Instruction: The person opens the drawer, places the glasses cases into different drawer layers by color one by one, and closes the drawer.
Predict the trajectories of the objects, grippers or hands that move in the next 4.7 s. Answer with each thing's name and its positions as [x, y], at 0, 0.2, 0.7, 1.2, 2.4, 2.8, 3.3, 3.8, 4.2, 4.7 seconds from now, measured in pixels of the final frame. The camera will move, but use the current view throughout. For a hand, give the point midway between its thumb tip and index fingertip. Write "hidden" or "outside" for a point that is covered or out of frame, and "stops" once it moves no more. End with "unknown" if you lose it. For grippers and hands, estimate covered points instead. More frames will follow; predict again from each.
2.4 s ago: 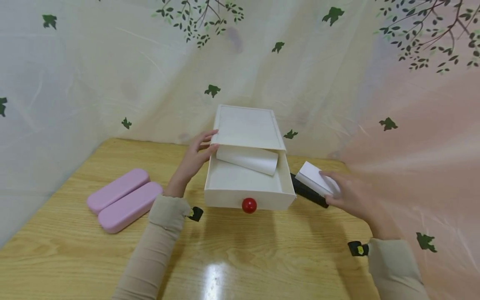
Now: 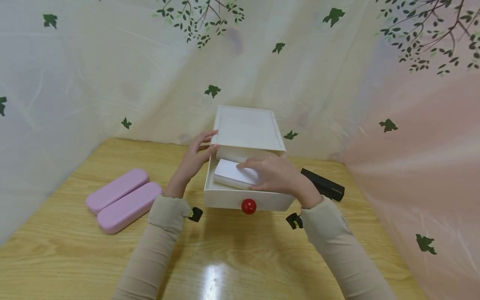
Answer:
right hand: [243, 179] [244, 177] [244, 177] [250, 174] [254, 194] [257, 204] [256, 212] [247, 215] [247, 211] [248, 207]

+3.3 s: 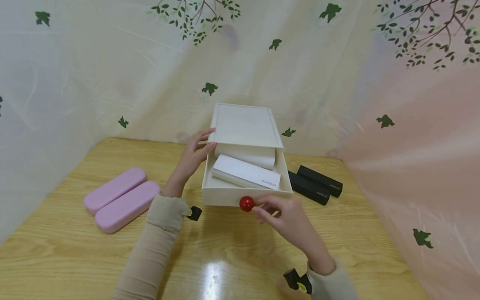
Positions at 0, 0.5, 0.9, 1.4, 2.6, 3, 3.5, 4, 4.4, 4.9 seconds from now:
white drawer with red knob: [247, 191] [247, 191] [247, 189] [247, 187] [247, 171] [246, 165] [246, 160] [245, 156] stops
right hand: [254, 209] [245, 212] [245, 208] [246, 204] [246, 183] [245, 175] [244, 167] [244, 162] stops

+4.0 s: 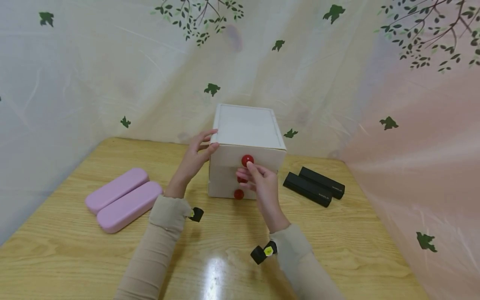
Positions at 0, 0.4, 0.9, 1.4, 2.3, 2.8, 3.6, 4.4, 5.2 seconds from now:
right hand: [247, 163] [246, 162] [246, 162] [252, 168] [249, 179] [244, 180] [242, 181] [243, 188] [243, 199]

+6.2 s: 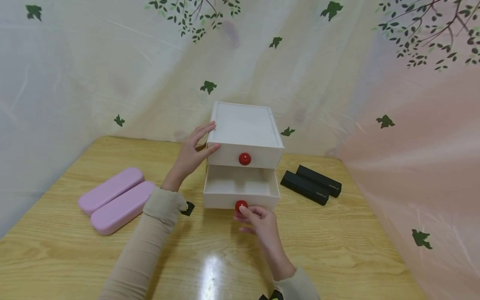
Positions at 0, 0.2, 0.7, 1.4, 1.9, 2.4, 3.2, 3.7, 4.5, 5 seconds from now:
white drawer with red knob: [241, 191] [242, 192] [243, 194] [242, 197] [242, 198] [242, 201] stops
right hand: [241, 206] [241, 208] [242, 212] [241, 216] [241, 220] [242, 225] [241, 226] [248, 228] [280, 228] [298, 201]

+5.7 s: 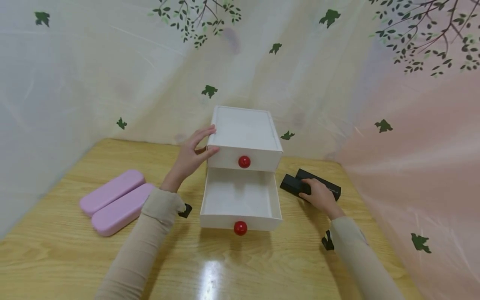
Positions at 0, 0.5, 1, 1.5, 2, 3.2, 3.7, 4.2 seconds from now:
black glasses case: [303, 191] [303, 192] [302, 193] [303, 193] [310, 186] [300, 186] [281, 187] [261, 191]
right hand: [301, 187] [304, 191] [301, 192] [303, 193] [312, 188] [305, 187] [286, 190] [267, 194]

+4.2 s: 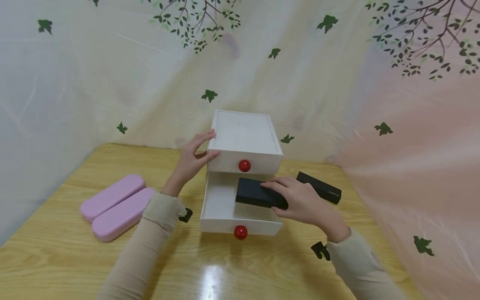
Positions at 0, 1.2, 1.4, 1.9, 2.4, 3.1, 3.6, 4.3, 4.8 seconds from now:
black glasses case: [262, 194] [236, 199] [237, 200] [237, 191] [238, 185] stops
right hand: [268, 197] [238, 202] [237, 204] [236, 195] [238, 185] [246, 189] [254, 195] [268, 194] [285, 189]

